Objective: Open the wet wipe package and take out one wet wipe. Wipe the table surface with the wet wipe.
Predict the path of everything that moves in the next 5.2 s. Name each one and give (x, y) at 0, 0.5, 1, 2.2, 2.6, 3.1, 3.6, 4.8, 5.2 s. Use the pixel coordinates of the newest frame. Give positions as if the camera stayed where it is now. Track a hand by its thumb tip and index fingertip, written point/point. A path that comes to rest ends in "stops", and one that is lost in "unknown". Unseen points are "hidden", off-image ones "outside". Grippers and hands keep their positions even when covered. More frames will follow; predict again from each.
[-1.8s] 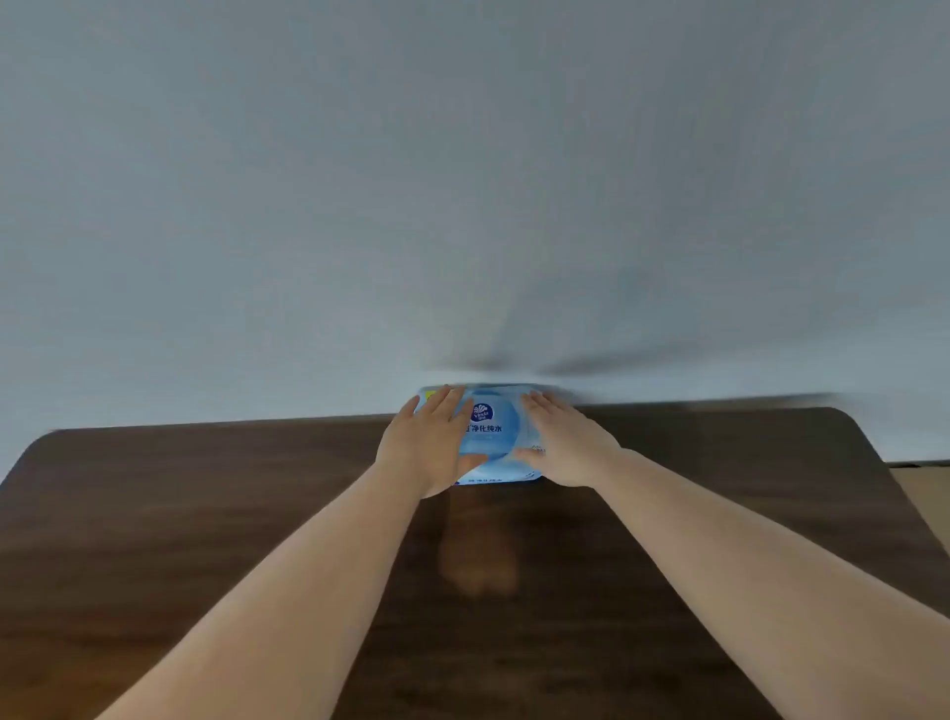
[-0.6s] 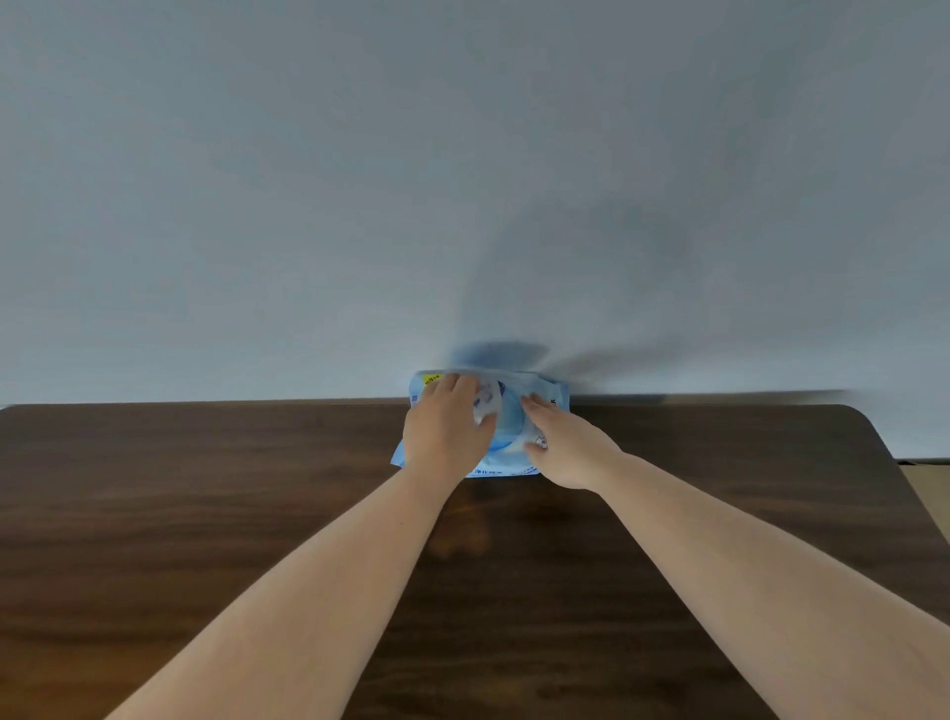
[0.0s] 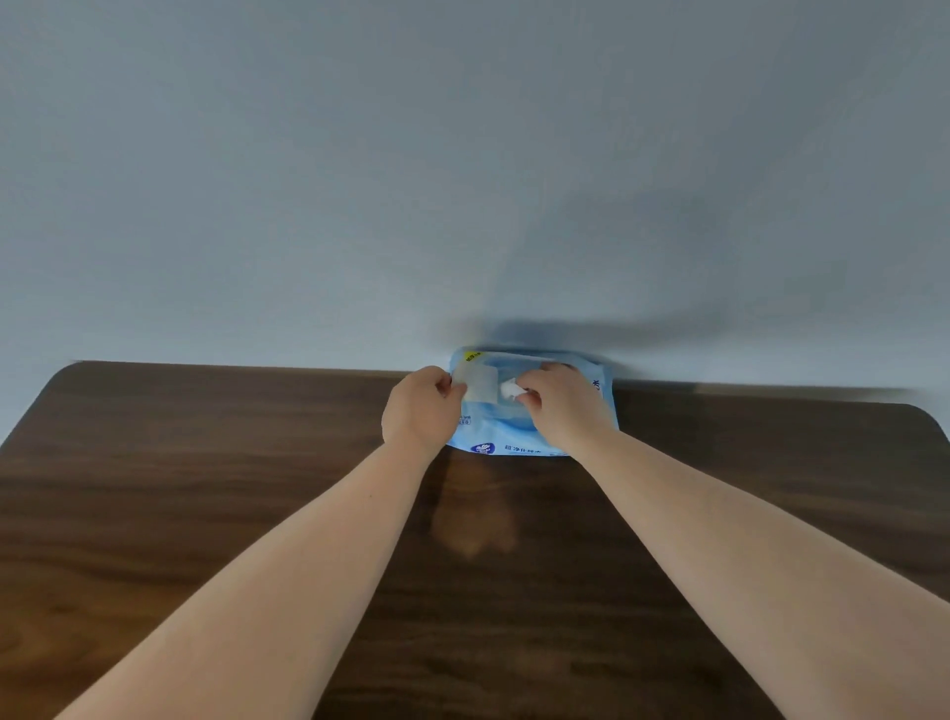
white wet wipe: (512, 389) (537, 367) (521, 378) (212, 522) (42, 526) (157, 508) (489, 509) (750, 554) (388, 546)
left hand: (454, 382)/(448, 399) (493, 376)/(475, 341) (470, 358)/(472, 355) (76, 676)/outside (81, 673)/outside (84, 673)/outside (393, 589)/(349, 513) (640, 635)/(583, 527) (273, 696)/(201, 605)
right hand: (524, 386)/(519, 380) (571, 337)/(575, 345) (552, 344)/(558, 349) (163, 562)/(188, 499) outside/(8, 512) (103, 547)/(132, 488) (447, 526)/(466, 473) (705, 553)/(728, 510) (341, 576)/(359, 516)

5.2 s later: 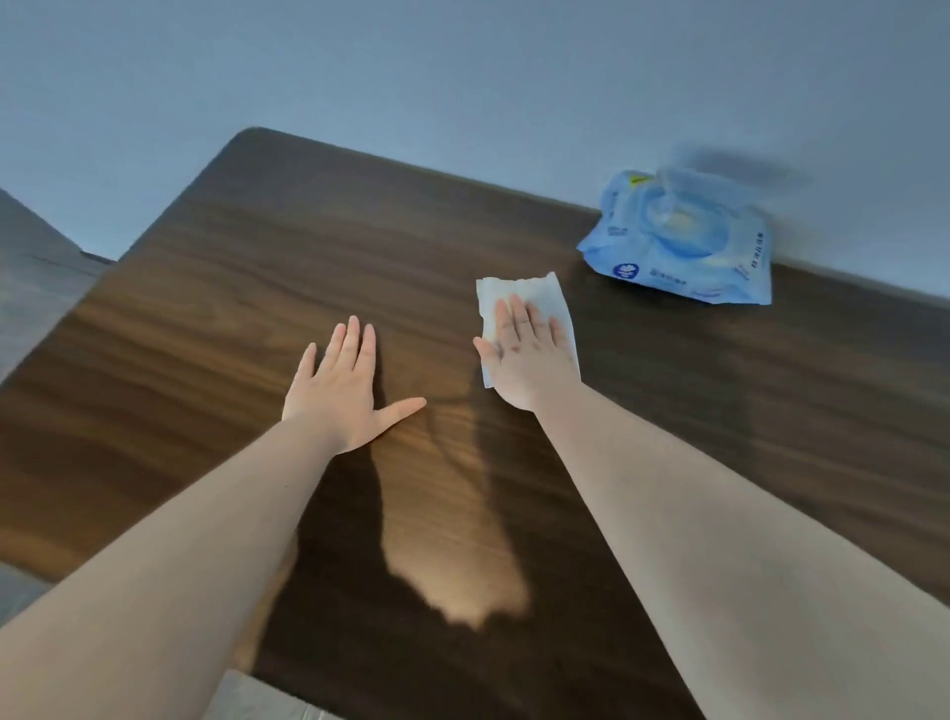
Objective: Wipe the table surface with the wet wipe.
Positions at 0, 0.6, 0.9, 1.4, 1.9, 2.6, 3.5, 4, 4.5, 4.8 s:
white wet wipe: (525, 328) (251, 260) (246, 260) (523, 302) outside outside (346, 355) (205, 312) (338, 339) (541, 378)
left hand: (424, 396)/(368, 321) (252, 394)/(188, 331) (253, 394)/(191, 332) (369, 393)/(342, 329) (726, 466)/(703, 380) (794, 503)/(755, 404) (243, 455)/(174, 384) (238, 448)/(178, 377) (244, 453)/(189, 383) (381, 451)/(348, 374)
right hand: (483, 336)/(501, 300) (206, 278)/(227, 241) (202, 280)/(223, 241) (480, 306)/(509, 274) (904, 438)/(945, 422) outside (297, 374)/(325, 328) (156, 336)/(180, 294) (291, 361)/(316, 316) (494, 385)/(521, 344)

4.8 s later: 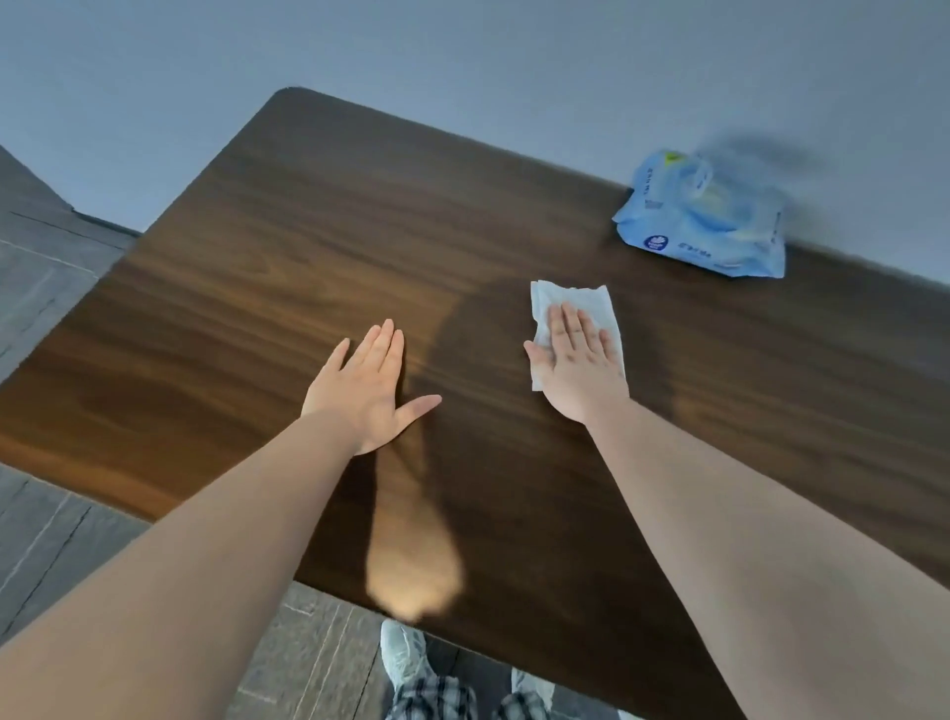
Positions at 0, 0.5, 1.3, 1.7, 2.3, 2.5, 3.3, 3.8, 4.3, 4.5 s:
white wet wipe: (576, 336) (943, 484) (898, 487) (605, 361) (290, 294) (244, 289) (360, 358) (761, 492) outside outside
left hand: (438, 394)/(399, 326) (724, 465)/(689, 377) (733, 471)/(696, 372) (495, 413)/(444, 331) (245, 414)/(174, 351) (242, 410)/(173, 348) (310, 451)/(260, 374) (626, 547)/(588, 437) (721, 589)/(668, 467) (720, 587)/(667, 467)
right hand: (534, 340)/(556, 304) (894, 468)/(930, 450) (849, 473)/(879, 445) (565, 367)/(582, 329) (244, 313)/(264, 272) (194, 307)/(214, 266) (315, 379)/(334, 329) (713, 487)/(744, 448) outside outside

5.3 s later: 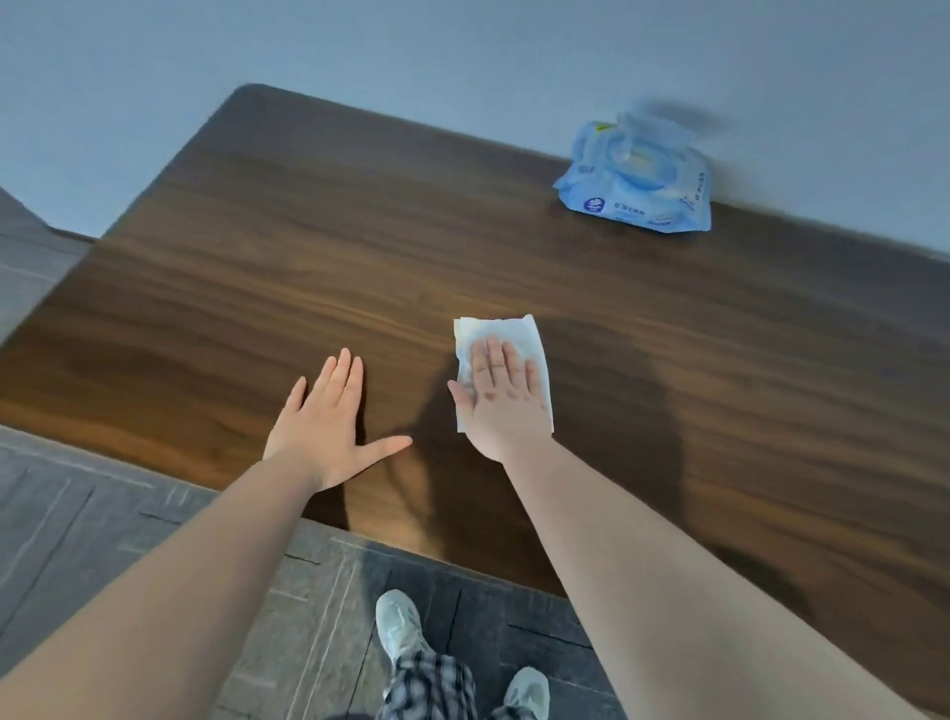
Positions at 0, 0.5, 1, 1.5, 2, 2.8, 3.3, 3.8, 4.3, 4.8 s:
white wet wipe: (502, 373) (217, 330) (248, 359) (551, 405) (857, 507) (830, 537) (454, 410) (235, 379) (308, 428) (659, 506)
left hand: (411, 432)/(358, 351) (197, 437)/(119, 380) (202, 439)/(123, 381) (404, 440)/(366, 367) (650, 490)/(622, 398) (621, 478)/(591, 393) (296, 468)/(233, 382) (236, 471)/(167, 382) (266, 478)/(208, 387) (558, 499)/(535, 399)
right hand: (460, 379)/(483, 339) (164, 352)/(185, 308) (202, 384)/(217, 336) (508, 414)/(532, 370) (804, 495)/(841, 470) (779, 520)/(818, 495) (409, 421)/(433, 372) (183, 408)/(201, 356) (264, 461)/(273, 401) (614, 517)/(638, 460)

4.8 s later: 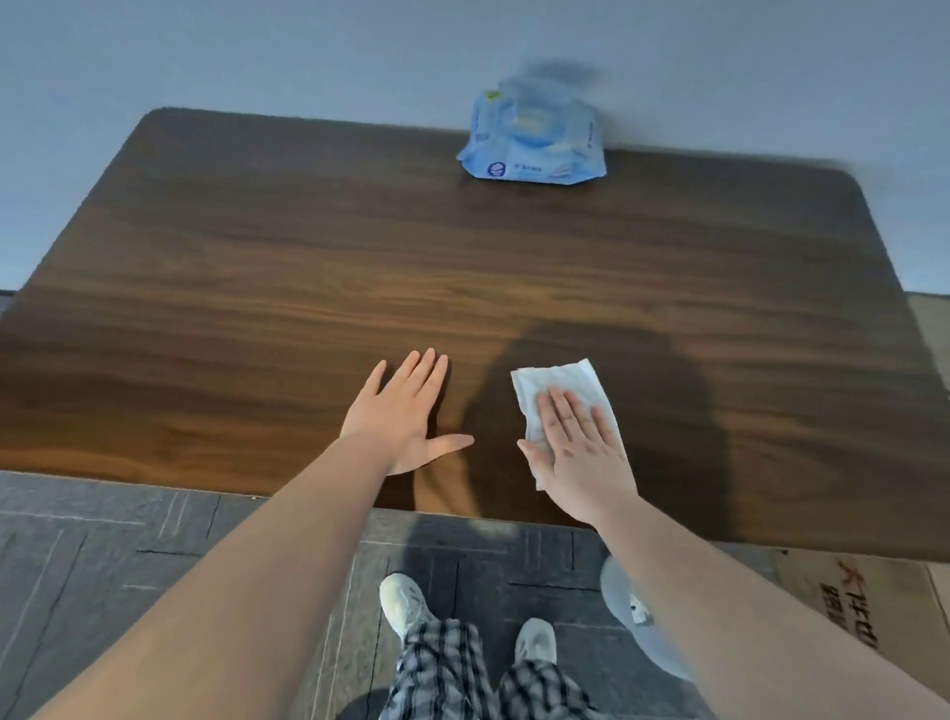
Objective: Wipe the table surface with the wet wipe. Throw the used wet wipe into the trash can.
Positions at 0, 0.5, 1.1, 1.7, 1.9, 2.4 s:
white wet wipe: (567, 422) (835, 488) (943, 527) (900, 630) (838, 619) (774, 605)
left hand: (474, 431)/(446, 350) (728, 467)/(717, 385) (881, 510)/(875, 432) outside stops
right hand: (528, 439)/(546, 386) (785, 484)/(821, 446) (917, 534)/(932, 511) (900, 649)/(894, 626) (838, 637)/(824, 620) (779, 616)/(766, 619)

